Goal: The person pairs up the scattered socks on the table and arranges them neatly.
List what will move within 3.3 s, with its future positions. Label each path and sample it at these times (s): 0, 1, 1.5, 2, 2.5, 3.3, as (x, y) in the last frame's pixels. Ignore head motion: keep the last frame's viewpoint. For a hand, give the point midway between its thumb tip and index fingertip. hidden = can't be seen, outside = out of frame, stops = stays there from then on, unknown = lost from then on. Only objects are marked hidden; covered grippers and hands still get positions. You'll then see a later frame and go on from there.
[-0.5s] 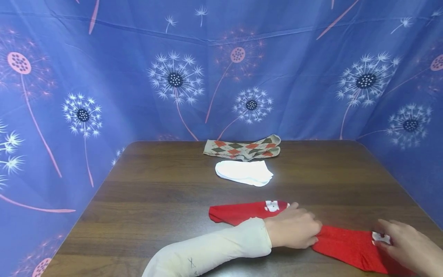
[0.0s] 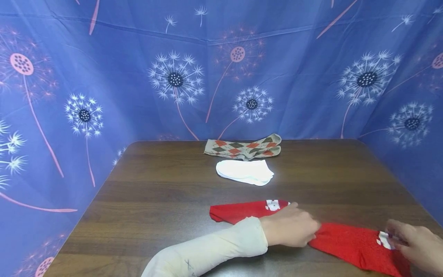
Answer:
red sock with white motif: (356, 246) (337, 231) (326, 227) (304, 224) (284, 221) hidden
left hand: (317, 243) (295, 224) (284, 218) (267, 217) (247, 216) unknown
right hand: (394, 240) (373, 225) (362, 223) (338, 218) (321, 215) unknown

